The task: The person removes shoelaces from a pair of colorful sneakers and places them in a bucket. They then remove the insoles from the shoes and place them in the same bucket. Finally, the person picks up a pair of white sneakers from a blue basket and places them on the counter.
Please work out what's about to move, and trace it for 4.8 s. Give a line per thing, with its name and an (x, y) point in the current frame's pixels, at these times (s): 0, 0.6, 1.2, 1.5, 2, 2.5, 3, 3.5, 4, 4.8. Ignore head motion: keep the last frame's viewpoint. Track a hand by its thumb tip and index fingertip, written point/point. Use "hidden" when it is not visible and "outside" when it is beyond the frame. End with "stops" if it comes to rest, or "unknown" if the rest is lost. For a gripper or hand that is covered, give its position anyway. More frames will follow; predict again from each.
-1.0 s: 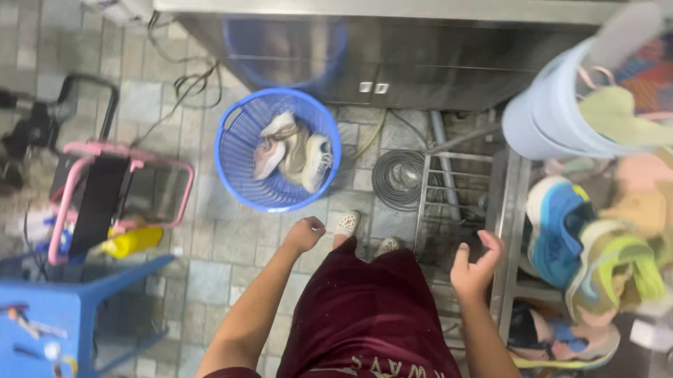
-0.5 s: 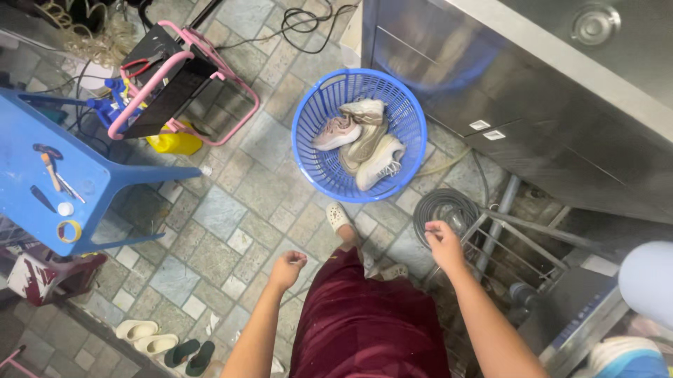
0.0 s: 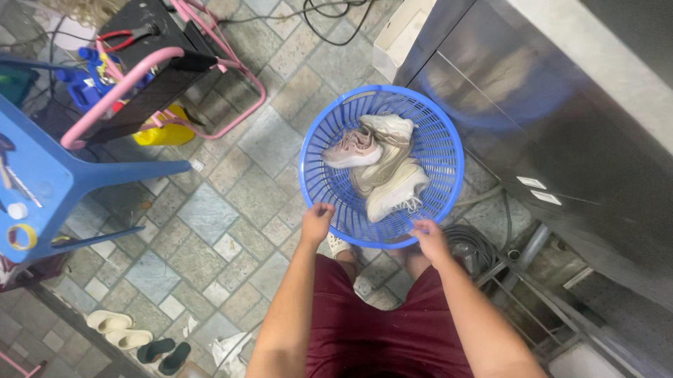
pale pink lace-up sneaker: (352, 151) (349, 153) (352, 159) (347, 196) (369, 255) outside outside outside outside outside
off-white lace-up sneaker: (388, 128) (388, 128) (387, 142) (399, 180) (484, 305) outside outside outside outside outside
left hand: (331, 208)/(330, 208) (390, 147)/(376, 135) (357, 196)/(353, 179) (358, 228)/(350, 209) (382, 306)/(392, 272) outside outside outside outside outside
right hand: (411, 229)/(414, 221) (407, 190)/(427, 185) (388, 160)/(401, 153) (405, 203)/(420, 184) (472, 330)/(513, 304) outside outside outside outside outside

